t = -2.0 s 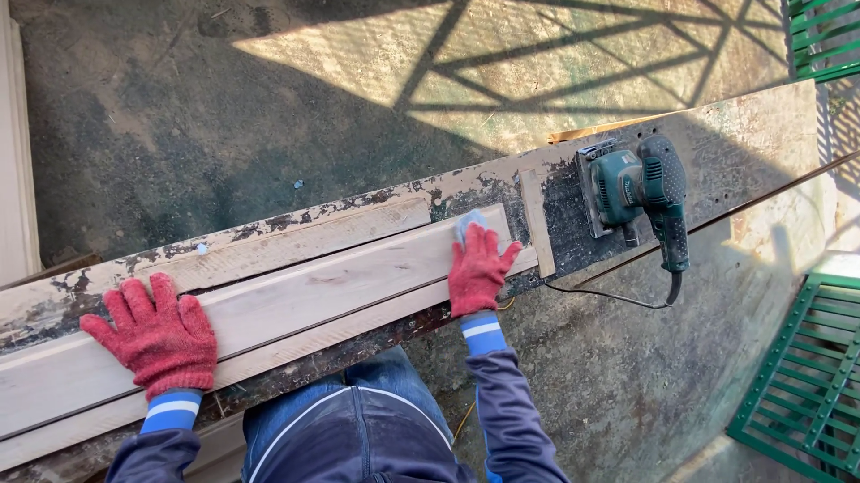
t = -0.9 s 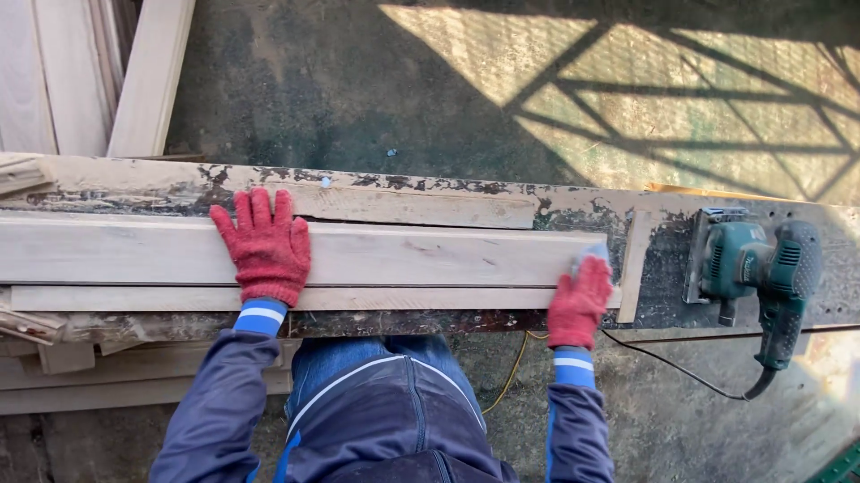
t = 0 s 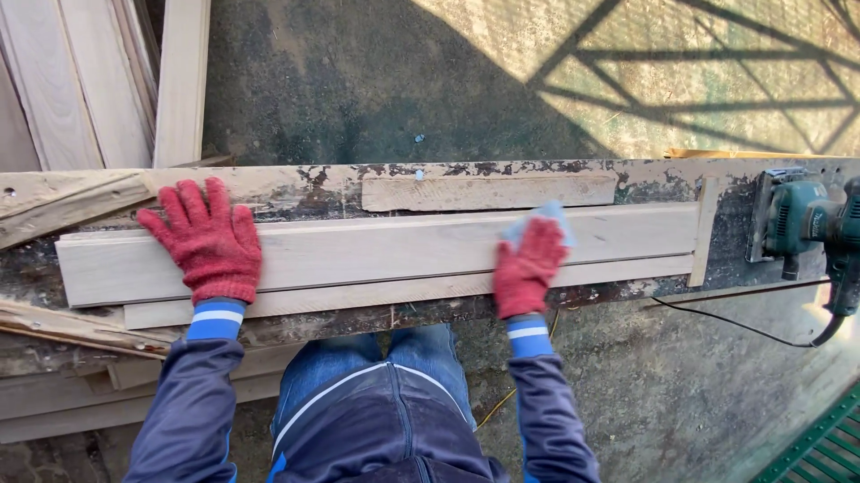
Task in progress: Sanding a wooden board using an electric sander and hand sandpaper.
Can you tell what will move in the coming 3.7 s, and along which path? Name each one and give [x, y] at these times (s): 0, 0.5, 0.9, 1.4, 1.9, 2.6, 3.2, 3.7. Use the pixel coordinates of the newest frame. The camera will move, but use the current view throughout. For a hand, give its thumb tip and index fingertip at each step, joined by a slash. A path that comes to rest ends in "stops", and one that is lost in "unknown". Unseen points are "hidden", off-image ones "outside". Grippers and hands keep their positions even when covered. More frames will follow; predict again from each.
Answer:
light blue sandpaper piece: [540, 228] [548, 229] [350, 249] [451, 238] [647, 242] [633, 224] [610, 232] [639, 224]
left hand: [246, 207]/[212, 179] [244, 206]/[211, 178] [245, 208]/[212, 180] [247, 209]/[212, 180] [262, 213]/[255, 175] [494, 203]/[469, 177] stops
right hand: [504, 241]/[538, 219] [525, 244]/[549, 218] [332, 285]/[330, 242] [420, 262]/[436, 230] [627, 247]/[652, 233] [606, 247]/[619, 219] [589, 260]/[590, 231] [612, 251]/[624, 221]

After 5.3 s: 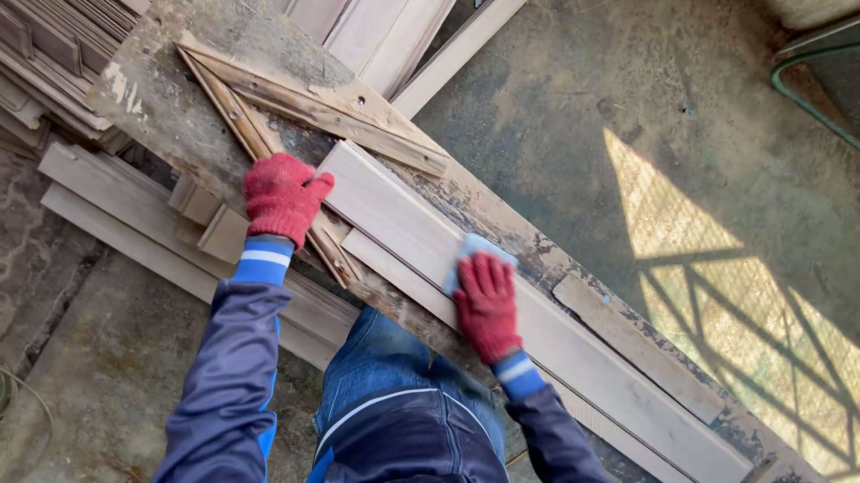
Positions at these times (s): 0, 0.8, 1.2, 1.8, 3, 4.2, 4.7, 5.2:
long pale wooden board: [537, 322] [537, 322] [537, 322] [537, 322] [537, 322] [568, 352] [553, 346] [542, 350]
light blue sandpaper piece: [480, 263] [380, 191] [507, 277] [573, 337] [662, 431] outside outside outside
left hand: [366, 195]/[344, 175] [336, 185]/[317, 180] [328, 182]/[309, 177] [325, 184]/[308, 167] [598, 361]/[601, 325] outside/[707, 442] outside/[721, 448] [654, 474]/[644, 470]
right hand: [568, 467]/[583, 435] [358, 236]/[368, 203] [476, 306]/[491, 280] [539, 350]/[556, 325] [622, 425]/[635, 404] outside [727, 474]/[743, 463] outside

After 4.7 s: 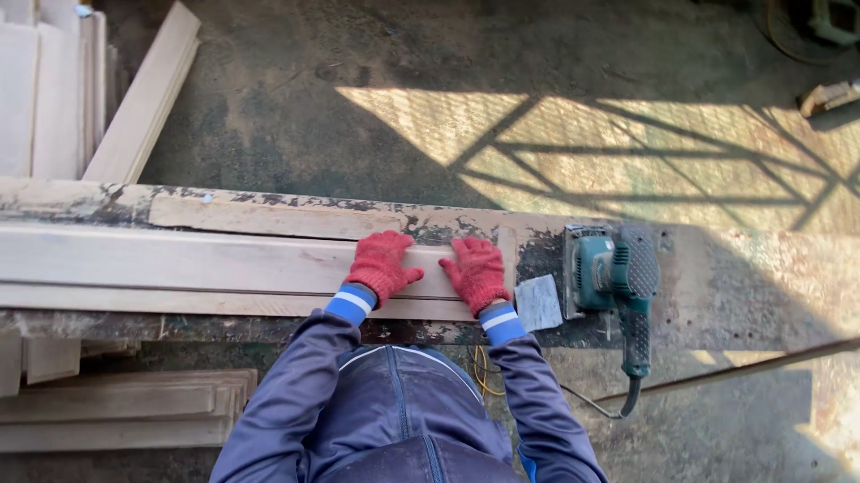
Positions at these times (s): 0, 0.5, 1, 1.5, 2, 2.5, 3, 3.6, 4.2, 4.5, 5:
long pale wooden board: [215, 262] [220, 274] [254, 282] [248, 292] [219, 283] stops
light blue sandpaper piece: [537, 303] [537, 303] [537, 303] [537, 303] [537, 303] [524, 303] [519, 304] [170, 323] [132, 309] [60, 306] [35, 295]
left hand: [421, 272]/[406, 244] [321, 304]/[328, 308] [270, 300]/[282, 289] [289, 311]/[290, 351] [191, 359]/[190, 363] [196, 327]/[188, 323] [248, 315]/[237, 304] [163, 308]/[161, 282] outside outside outside
right hand: [439, 263]/[455, 244] [437, 275]/[463, 271] [452, 277]/[473, 295] [456, 279]/[473, 284] [523, 348]/[537, 286] [502, 348]/[522, 304] [524, 320]/[529, 320] [213, 341]/[229, 324] [190, 315]/[193, 300] [132, 314]/[135, 301] [95, 310]/[117, 296]

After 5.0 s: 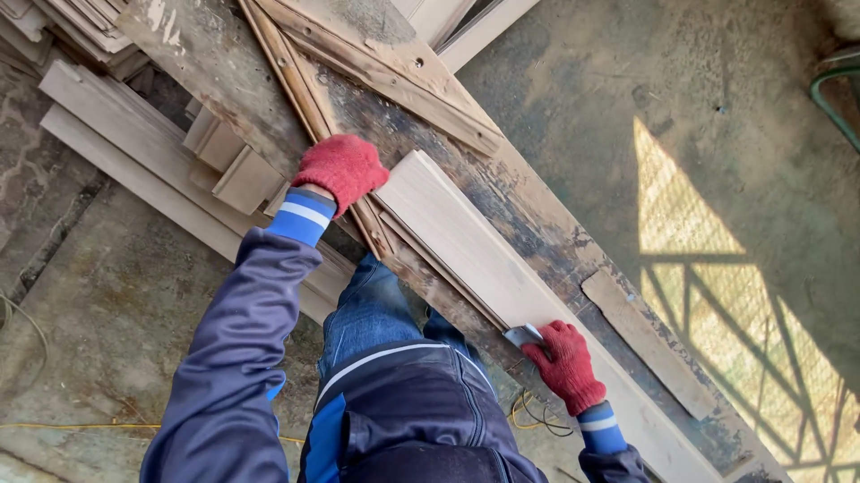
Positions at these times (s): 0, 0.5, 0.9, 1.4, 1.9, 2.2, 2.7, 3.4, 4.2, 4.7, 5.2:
light blue sandpaper piece: [524, 335] [369, 164] [419, 182] [508, 191] [491, 180] [477, 168] [566, 243] [629, 320] [660, 366] [702, 432] [726, 471]
left hand: [375, 171]/[360, 173] [379, 172]/[368, 167] [391, 161]/[382, 168] [476, 291]/[496, 261] [480, 290]/[503, 259] [485, 288]/[500, 259] [484, 288]/[505, 258] [544, 341]/[550, 331] [561, 369]/[572, 355] [594, 402]/[609, 395] [591, 405]/[602, 395]
right hand: [515, 344]/[534, 343] [384, 218]/[406, 216] [429, 243]/[442, 242] [499, 234]/[505, 231] [489, 222]/[487, 216] [474, 208]/[474, 201] [527, 260]/[532, 260] [564, 308]/[567, 300] [596, 347]/[598, 342] [632, 392]/[632, 386] [655, 424]/[655, 415]

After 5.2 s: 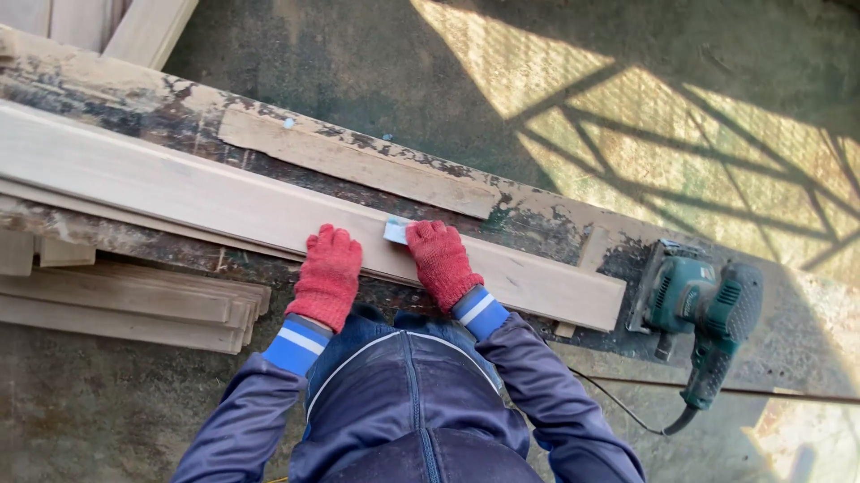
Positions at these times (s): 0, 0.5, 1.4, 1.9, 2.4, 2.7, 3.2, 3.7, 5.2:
long pale wooden board: [296, 219] [296, 219] [296, 219] [296, 219] [296, 219] [296, 219] [296, 219] [296, 219] [325, 217]
light blue sandpaper piece: [398, 231] [446, 243] [613, 306] [597, 308] [611, 312] [614, 296] [614, 293] [576, 344] [638, 319]
left hand: [345, 261]/[355, 245] [338, 263]/[349, 245] [373, 276]/[372, 249] [465, 320]/[495, 257] [479, 311]/[492, 247] [484, 309]/[494, 249] [486, 306]/[501, 248] [460, 310]/[476, 237] [154, 168]/[121, 193]
right hand: [424, 245]/[417, 235] [472, 256]/[462, 246] [625, 320]/[618, 305] [610, 326]/[604, 311] [605, 320]/[608, 323] [606, 304]/[610, 307] [605, 303]/[609, 304] [580, 345]/[579, 340] [618, 330]/[669, 339]

